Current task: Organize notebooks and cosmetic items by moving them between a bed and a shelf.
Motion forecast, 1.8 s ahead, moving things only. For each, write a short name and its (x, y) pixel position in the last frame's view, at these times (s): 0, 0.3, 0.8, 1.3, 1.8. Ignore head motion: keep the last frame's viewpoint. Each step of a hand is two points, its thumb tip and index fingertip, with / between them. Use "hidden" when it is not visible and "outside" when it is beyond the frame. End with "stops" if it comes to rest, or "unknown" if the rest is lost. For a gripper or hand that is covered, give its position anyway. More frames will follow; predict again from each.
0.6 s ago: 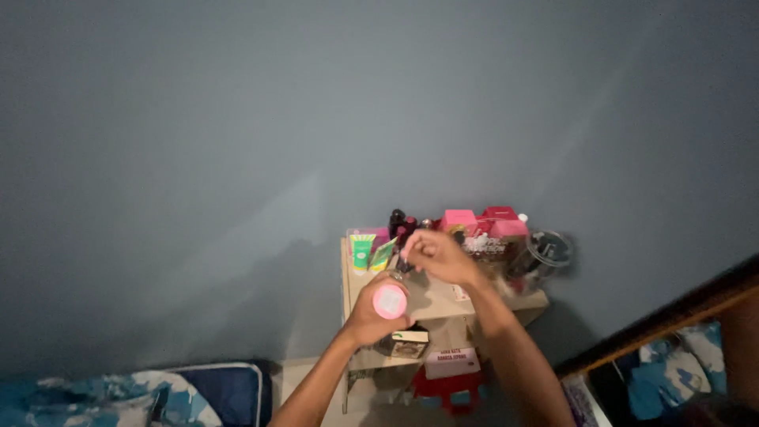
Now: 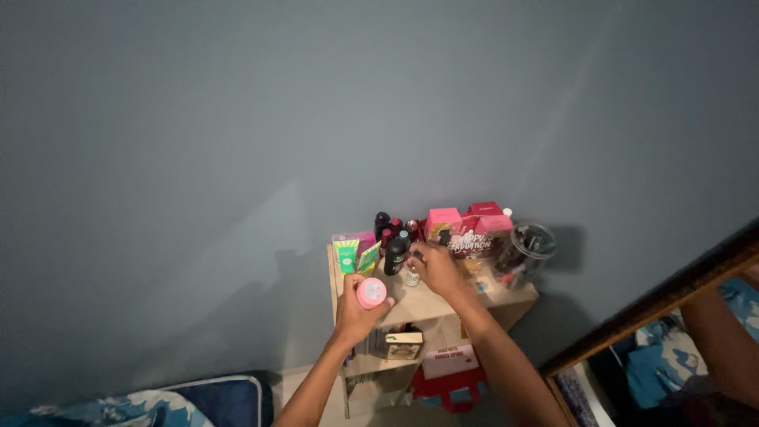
pink round-lidded cosmetic container: (371, 293) (370, 295) (377, 287) (383, 282) (396, 270)
small clear glass bottle: (412, 273) (414, 273) (420, 265) (427, 256) (427, 256)
left hand: (392, 300)/(365, 281) (389, 306)/(372, 287) (388, 298)/(364, 268) (381, 300)/(370, 279) (388, 295)/(386, 276)
right hand: (410, 259)/(411, 251) (413, 262)/(416, 250) (382, 283)/(389, 260) (381, 290)/(387, 270) (391, 277)/(400, 261)

